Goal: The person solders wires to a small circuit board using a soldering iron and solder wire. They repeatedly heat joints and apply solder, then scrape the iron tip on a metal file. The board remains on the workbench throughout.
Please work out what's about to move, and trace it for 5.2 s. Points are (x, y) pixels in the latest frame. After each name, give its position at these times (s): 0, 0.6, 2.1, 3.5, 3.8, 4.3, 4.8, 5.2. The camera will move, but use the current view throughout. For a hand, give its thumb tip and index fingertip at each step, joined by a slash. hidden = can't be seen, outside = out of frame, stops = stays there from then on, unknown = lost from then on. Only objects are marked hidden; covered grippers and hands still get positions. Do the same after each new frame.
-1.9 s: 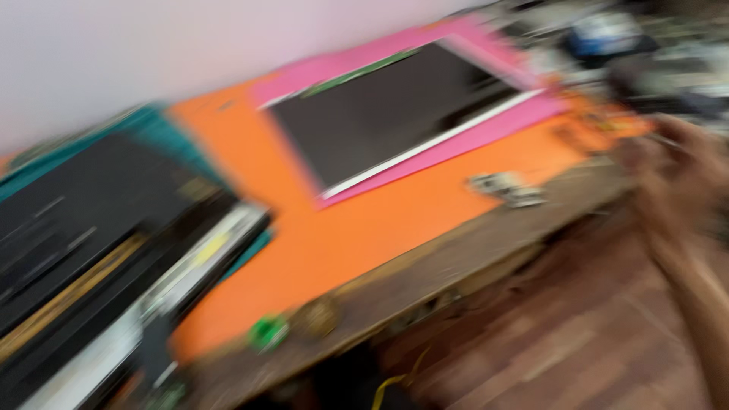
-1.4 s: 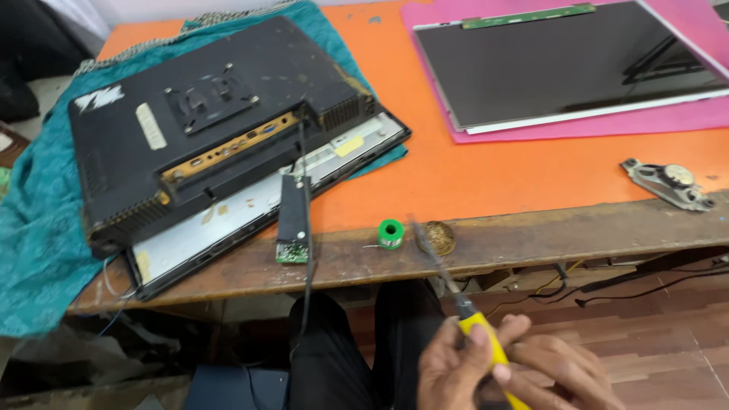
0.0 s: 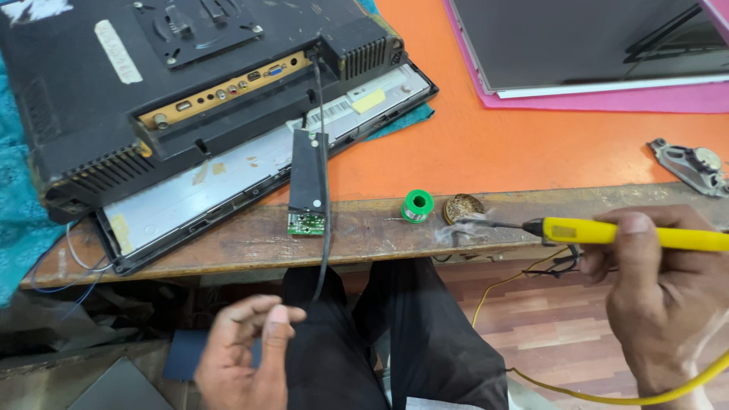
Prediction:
yellow soldering iron: (560, 230) (567, 260) (420, 331) (396, 359) (406, 365) (408, 367) (439, 364) (432, 353)
left hand: (281, 312)/(273, 301) (246, 251)/(232, 225) (283, 239)/(303, 200) (288, 242)/(302, 202) (290, 240)/(302, 201) (290, 247)/(302, 202) (298, 245)/(303, 198) (303, 244)/(305, 203)
right hand: (639, 220)/(614, 230) (591, 252)/(566, 261) (428, 354)/(441, 335) (403, 371)/(416, 357) (431, 371)/(418, 370) (434, 372)/(424, 367) (454, 366)/(444, 363) (452, 365)/(451, 351)

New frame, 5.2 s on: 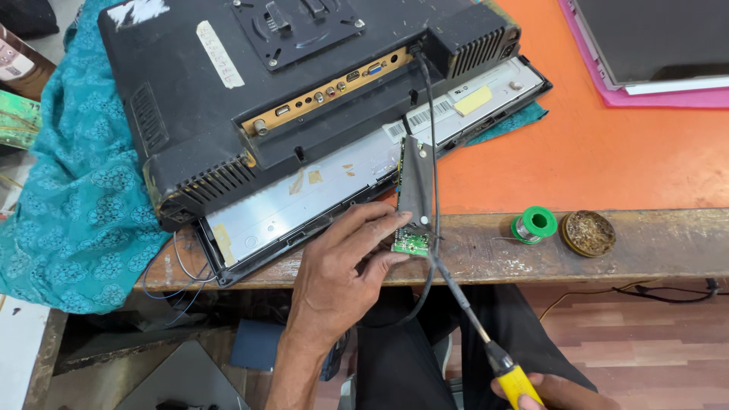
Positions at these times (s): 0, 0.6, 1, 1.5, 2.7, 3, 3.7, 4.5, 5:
yellow soldering iron: (508, 371) (485, 369) (483, 369) (479, 372) (521, 378) (529, 380) (477, 373) stops
left hand: (401, 259)/(407, 216) (395, 255)/(390, 242) (391, 257)/(388, 251) (393, 259)/(389, 251) (397, 256)/(388, 252) (403, 255)/(392, 249) stops
right hand: (533, 388)/(531, 372) (505, 391)/(508, 383) (504, 393)/(508, 376) (496, 395)/(505, 382) (508, 392)/(521, 386) (512, 395)/(524, 375) (481, 397)/(486, 383) (484, 384)/(491, 370) (483, 393)/(485, 379)

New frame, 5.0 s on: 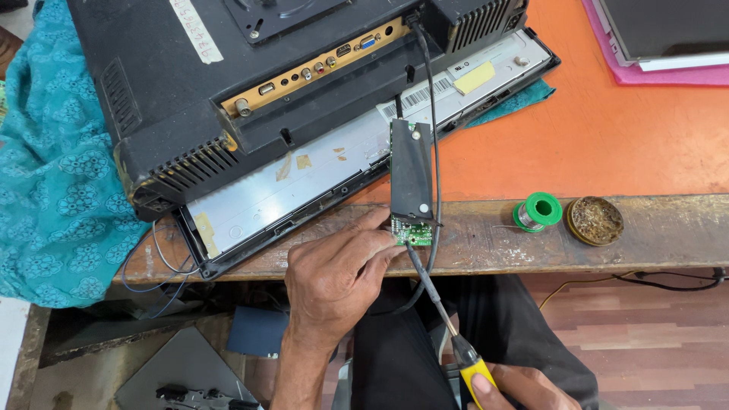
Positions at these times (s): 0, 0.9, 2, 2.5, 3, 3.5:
left hand: (400, 250)/(388, 240) (400, 246)/(377, 231) stops
right hand: (479, 381)/(481, 367) (478, 380)/(488, 366) (479, 387)/(494, 362) (489, 391)/(498, 371) (474, 390)/(484, 367) (474, 390)/(484, 371)

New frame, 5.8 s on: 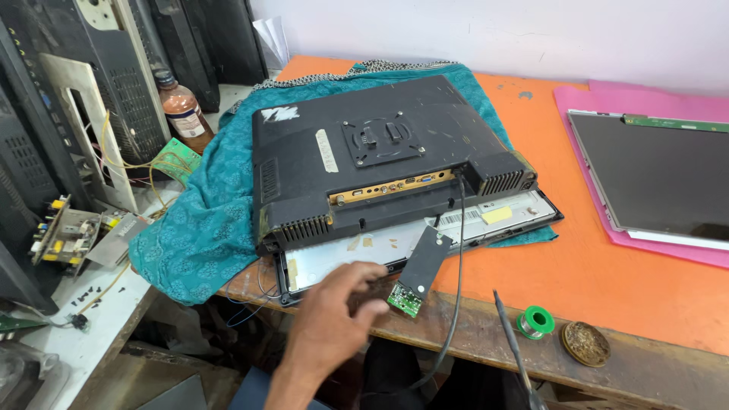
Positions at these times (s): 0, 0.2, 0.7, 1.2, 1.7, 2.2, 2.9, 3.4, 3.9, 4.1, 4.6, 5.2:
yellow soldering iron: (535, 401) (541, 368) (460, 271) (441, 256) (452, 260) (402, 222) (420, 211) (396, 200) (403, 189) (385, 192) (378, 189) (369, 198)
small green circuit board with black cover: (420, 270) (421, 270) (419, 270) (421, 263) (421, 248) (375, 241) (370, 233) (352, 225) (355, 227) (349, 229) stops
black monitor back cover: (382, 157) (382, 157) (384, 153) (385, 133) (380, 135) (369, 134) (360, 133) stops
thin white wire: (261, 281) (261, 281) (261, 281) (261, 281) (261, 281) (261, 281) (346, 210) (327, 209) (322, 214) stops
left hand: (385, 311)/(383, 272) (328, 263)/(311, 201) (301, 240)/(286, 195) (284, 186)/(275, 149) (275, 179)/(266, 142) (274, 182)/(263, 144) (343, 217)/(348, 215) (332, 214)/(331, 213) (330, 221)/(330, 216) stops
right hand: (496, 404)/(505, 391) (498, 366)/(509, 353) (419, 322)/(431, 299) (415, 308)/(416, 284) (417, 299)/(422, 282) (365, 273)/(376, 244) (381, 273)/(393, 233) (360, 261)/(370, 222) (368, 241)/(378, 210) (360, 249)/(364, 214) (356, 260)/(360, 218) (364, 243)/(357, 228)

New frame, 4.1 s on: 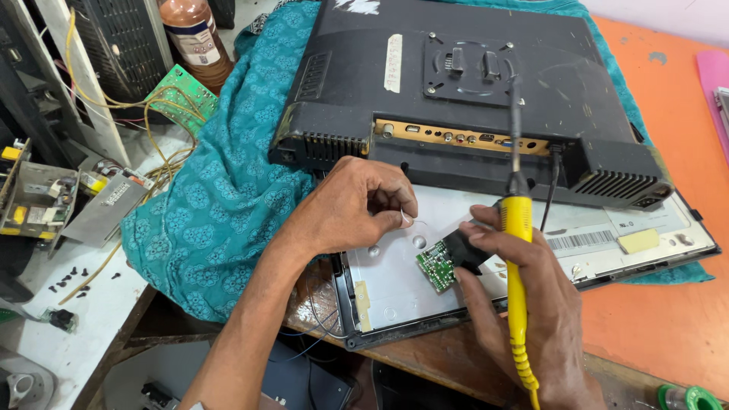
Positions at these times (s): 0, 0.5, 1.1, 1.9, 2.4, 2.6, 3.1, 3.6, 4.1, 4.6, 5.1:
yellow soldering iron: (516, 202) (503, 194) (484, 204) (508, 207) (514, 210) (516, 209) (494, 190) (490, 183) (492, 187) (491, 190) (692, 286)
small green circuit board with black cover: (458, 253) (455, 251) (456, 254) (467, 254) (465, 252) (466, 253) (451, 235) (441, 230) (440, 230) (440, 231) (460, 227)
thin white wire: (403, 216) (398, 215) (399, 217) (397, 212) (395, 212) (394, 213) (395, 207) (384, 205) stops
left hand: (407, 222)/(410, 214) (401, 220)/(404, 214) (401, 223)/(403, 215) (401, 225)/(403, 220) (397, 225)/(401, 219) (396, 225)/(402, 219) (396, 222)/(397, 217) (396, 220)/(397, 213) (396, 221)/(390, 218) (397, 222)/(396, 214) (389, 224)/(390, 214)
right hand: (455, 272)/(482, 234) (447, 286)/(472, 237) (461, 264)/(469, 253) (457, 283)/(490, 254) (458, 289)/(498, 255) (453, 289)/(495, 255) (428, 267)/(468, 234) (424, 255)/(462, 221) (420, 258)/(458, 226) (421, 262)/(458, 228) (617, 290)/(623, 264)

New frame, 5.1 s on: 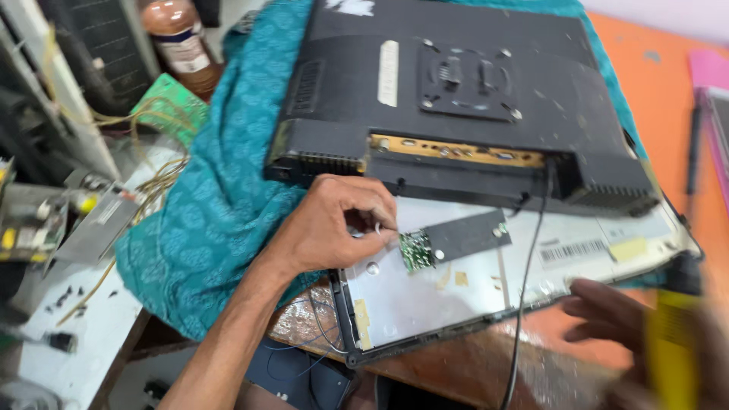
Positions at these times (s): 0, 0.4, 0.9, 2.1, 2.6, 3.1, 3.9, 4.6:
yellow soldering iron: (678, 298) outside outside hidden (497, 374) (489, 344) (488, 337) (486, 332)
thin white wire: (378, 227) (358, 229) (354, 226) (377, 231) stops
left hand: (386, 239)/(388, 229) (371, 239)/(376, 225) (364, 239)/(370, 225) (387, 246)/(386, 236) (395, 244)/(392, 238) stops
right hand: (607, 300)/(613, 276) outside outside unknown

